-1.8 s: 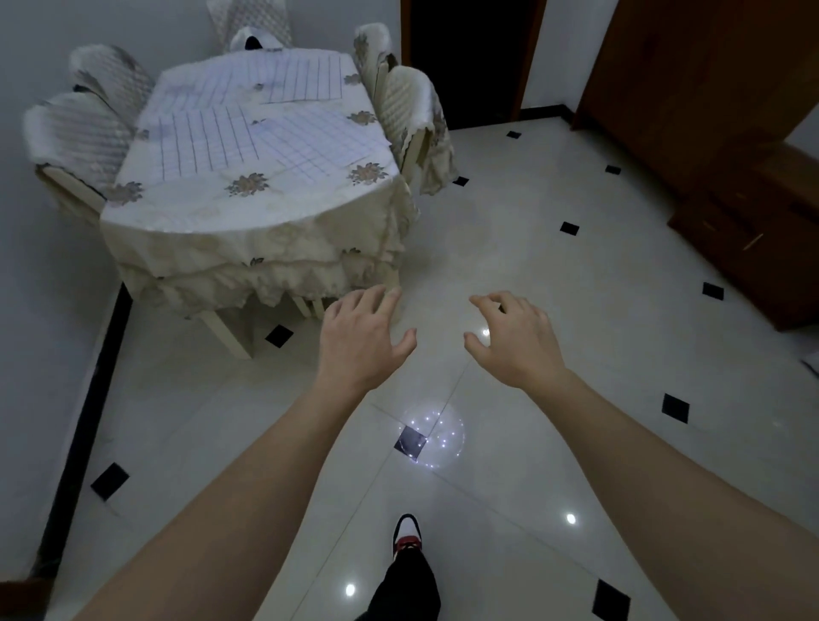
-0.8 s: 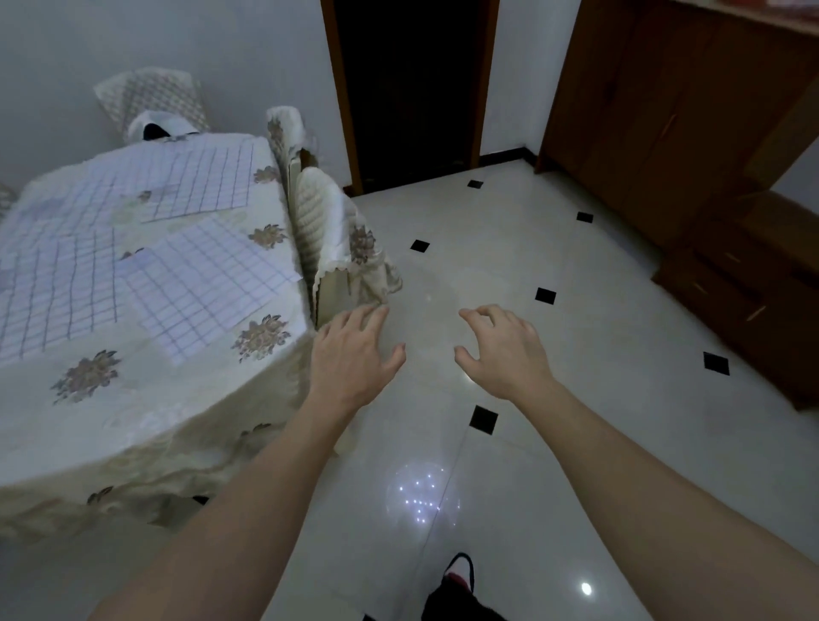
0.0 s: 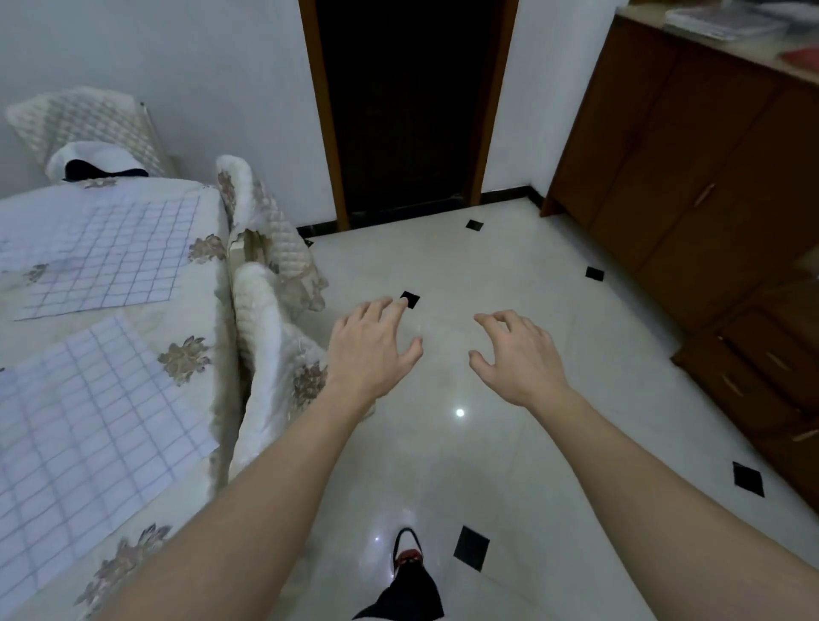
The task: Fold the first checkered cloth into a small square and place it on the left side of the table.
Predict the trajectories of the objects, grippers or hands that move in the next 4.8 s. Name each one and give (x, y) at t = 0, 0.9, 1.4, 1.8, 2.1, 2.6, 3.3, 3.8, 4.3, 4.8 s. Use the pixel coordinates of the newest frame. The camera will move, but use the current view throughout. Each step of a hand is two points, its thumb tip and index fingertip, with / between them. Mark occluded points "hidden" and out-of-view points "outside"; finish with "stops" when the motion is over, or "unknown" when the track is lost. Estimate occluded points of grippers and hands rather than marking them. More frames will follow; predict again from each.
white checkered cloth: (79, 442) (79, 442) (79, 442) (79, 442) (79, 442) (75, 438) (75, 445) (70, 441) (106, 422) (121, 405)
left hand: (417, 337)/(397, 304) (332, 198)/(315, 191) (227, 215)/(198, 215) (145, 328)/(108, 342) (145, 368)/(105, 391) (178, 381)/(146, 408) (186, 402)/(160, 412) (168, 417)/(157, 432) (161, 424)/(167, 444) (135, 439)/(165, 443)
right hand: (475, 352)/(481, 319) (366, 190)/(361, 177) (242, 194)/(223, 181) (141, 286)/(98, 281) (131, 331)/(87, 336) (158, 356)/(128, 369) (156, 370)/(132, 383) (133, 348)/(119, 367) (184, 331)/(166, 346) (175, 313)/(165, 328)

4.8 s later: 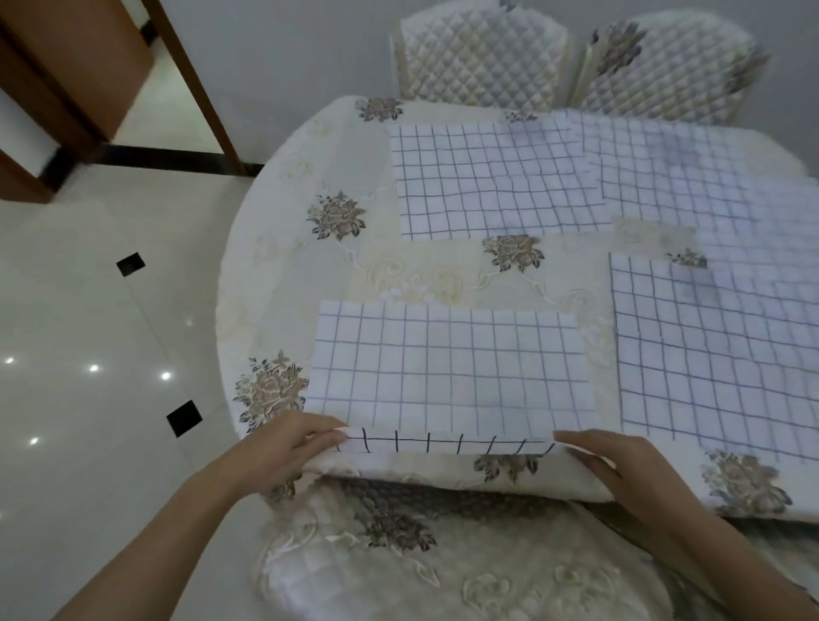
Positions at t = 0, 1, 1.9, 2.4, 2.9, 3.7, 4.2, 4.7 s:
white checkered cloth: (452, 380) (453, 369) (451, 365) (440, 368) (449, 365) (452, 361) (445, 379) (450, 376)
left hand: (348, 431)/(349, 452) (398, 334)/(393, 317) (442, 374)/(435, 333) (491, 389)/(484, 345) (410, 365)/(398, 326) (378, 334)/(369, 300) (542, 344)/(560, 330) (570, 356)/(591, 347)
right hand: (575, 456)/(552, 437) (544, 321)/(548, 311) (511, 344)/(529, 311) (515, 371)/(540, 335) (515, 357)/(547, 327) (557, 362)/(587, 338) (591, 375)/(611, 361) (573, 367)/(597, 370)

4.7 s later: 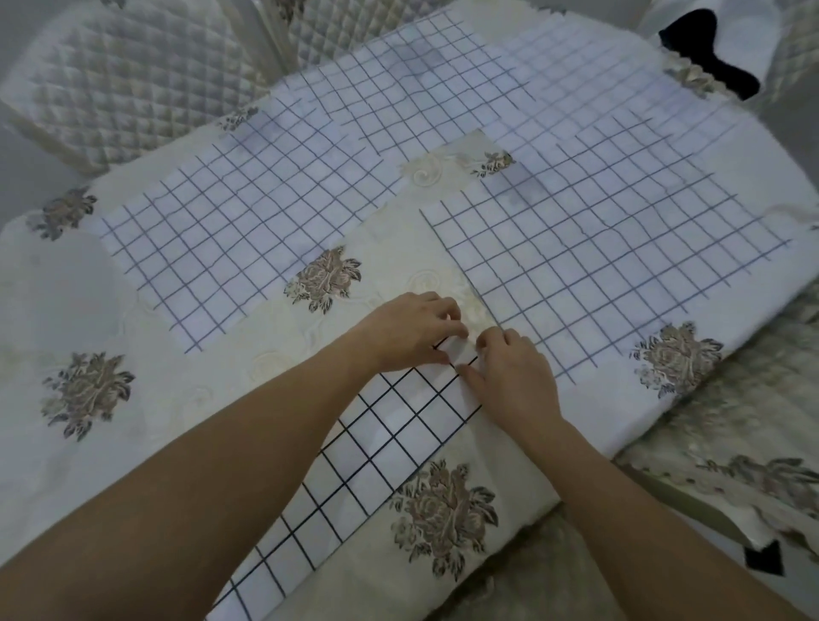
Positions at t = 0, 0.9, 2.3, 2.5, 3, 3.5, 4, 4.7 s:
white checkered cloth: (356, 458) (356, 441) (283, 512) (275, 519) (266, 530) (288, 510) (307, 504) (303, 505)
left hand: (448, 360)/(461, 332) (457, 311)/(456, 299) (218, 576)/(231, 565) (211, 563)/(219, 557) (185, 569)/(208, 548) (282, 511)/(295, 457) (313, 482)/(326, 421) (317, 449)/(322, 385)
right hand: (459, 368)/(483, 353) (476, 328)/(478, 324) outside/(267, 606) outside/(253, 611) (277, 616)/(274, 580) (295, 499)/(332, 441) (337, 486)/(390, 429) (328, 491)/(383, 434)

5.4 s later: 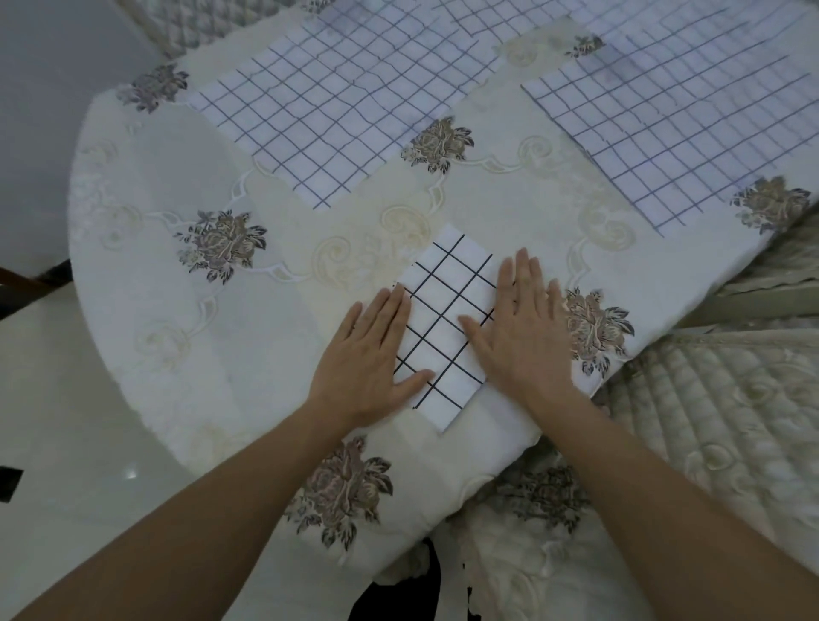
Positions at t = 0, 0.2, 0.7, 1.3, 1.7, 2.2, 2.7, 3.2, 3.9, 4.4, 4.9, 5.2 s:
white checkered cloth: (448, 325) (447, 325) (448, 327) (447, 319) (456, 324) (446, 331) (446, 329) (489, 284) (485, 301) (471, 310) (482, 279) (489, 273)
left hand: (429, 368)/(402, 297) (418, 362)/(400, 299) (430, 356)/(403, 293) (443, 347)/(400, 292) (474, 279)/(468, 241) (491, 261)/(500, 252) (492, 266)/(499, 256) (518, 216)/(520, 212) (470, 268)/(476, 264) (434, 326)/(441, 311) (501, 334)/(511, 315) (519, 321)/(537, 297)
right hand: (467, 313)/(513, 264) (409, 356)/(452, 308) (449, 331)/(458, 288) (452, 285)/(469, 232) (521, 273)/(529, 242) (516, 279)/(532, 270) (509, 282)/(528, 278) (559, 229)/(551, 235) (527, 287)/(517, 280) (490, 344)/(489, 341) (549, 233)/(543, 240) (559, 222)/(550, 234)

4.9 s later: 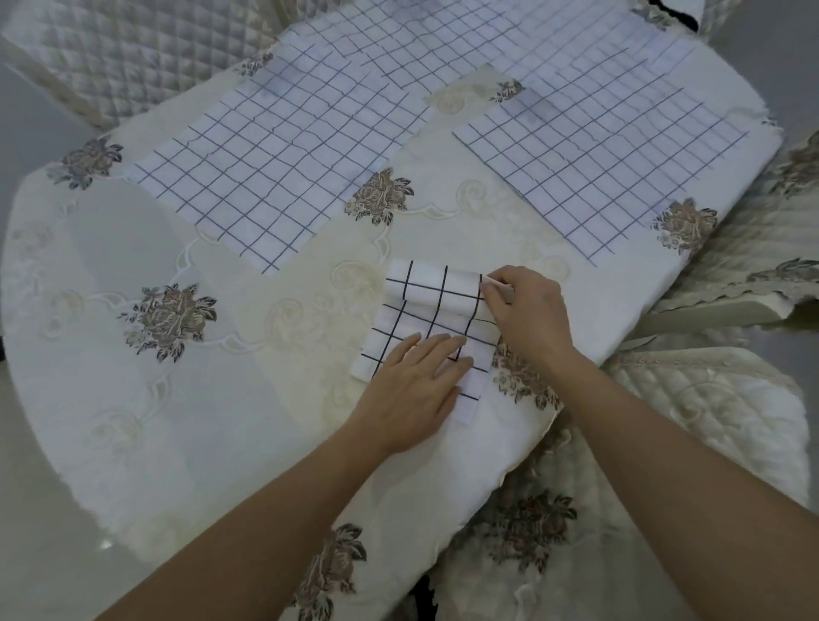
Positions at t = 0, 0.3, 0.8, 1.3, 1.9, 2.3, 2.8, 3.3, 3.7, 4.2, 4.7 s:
white checkered cloth: (431, 330) (438, 322) (428, 322) (421, 341) (421, 353) (421, 356) (424, 359) (424, 359) (424, 365) (426, 371) (439, 361)
left hand: (454, 384)/(463, 361) (471, 365)/(486, 339) (475, 364)/(477, 338) (443, 414)/(444, 378) (431, 437)/(425, 390) (417, 453)/(409, 399) (412, 448)/(406, 407) (410, 432)/(404, 384) (411, 434)/(405, 382) (410, 341)/(401, 305) (433, 343)/(430, 303)
right hand: (488, 282)/(484, 286) (497, 267)/(491, 277) (479, 300)/(473, 294) (460, 345)/(455, 335) (448, 387)/(443, 374) (447, 393)/(441, 383) (452, 405)/(446, 393) (445, 385)/(440, 371) (398, 359)/(394, 311) (401, 361)/(397, 304) (427, 381)/(445, 307)

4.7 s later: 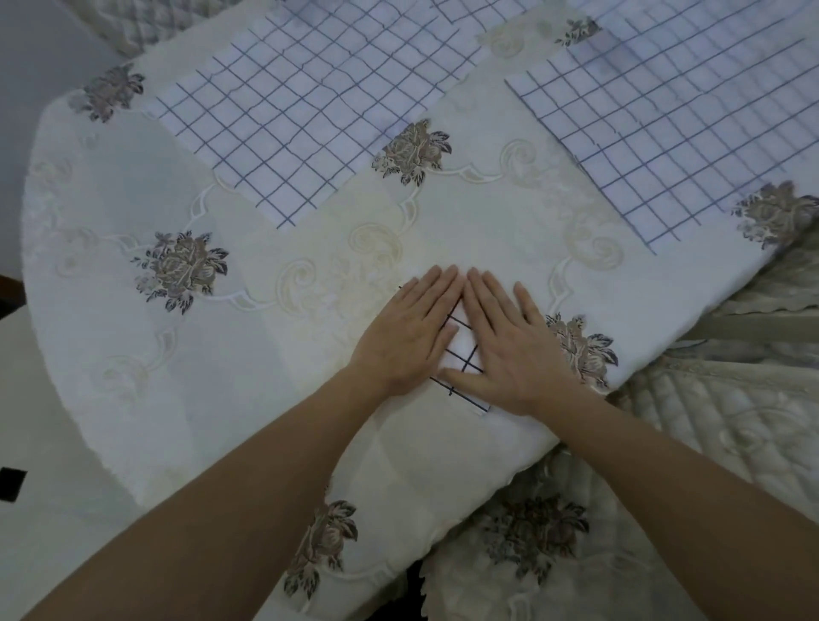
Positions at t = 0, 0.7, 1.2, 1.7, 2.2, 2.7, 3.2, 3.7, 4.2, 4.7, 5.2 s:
white checkered cloth: (458, 343) (450, 340) (452, 341) (459, 340) (454, 339) (451, 337) (452, 316) (492, 340) (519, 421) outside outside
left hand: (453, 323)/(455, 278) (451, 332)/(459, 281) (438, 327)/(442, 277) (438, 327)/(419, 266) (403, 388)/(383, 372) (478, 399)/(447, 373) (438, 385)/(397, 370) (411, 372)/(461, 343) (434, 449)/(469, 489) outside outside
right hand: (442, 364)/(472, 285) (430, 326)/(477, 288) (460, 362)/(518, 318) (472, 389)/(534, 338) (511, 284)/(515, 290) (449, 298)/(467, 294) (456, 289)/(456, 301) (515, 289)/(480, 293) (531, 343)/(596, 382) (375, 580)/(432, 597) outside

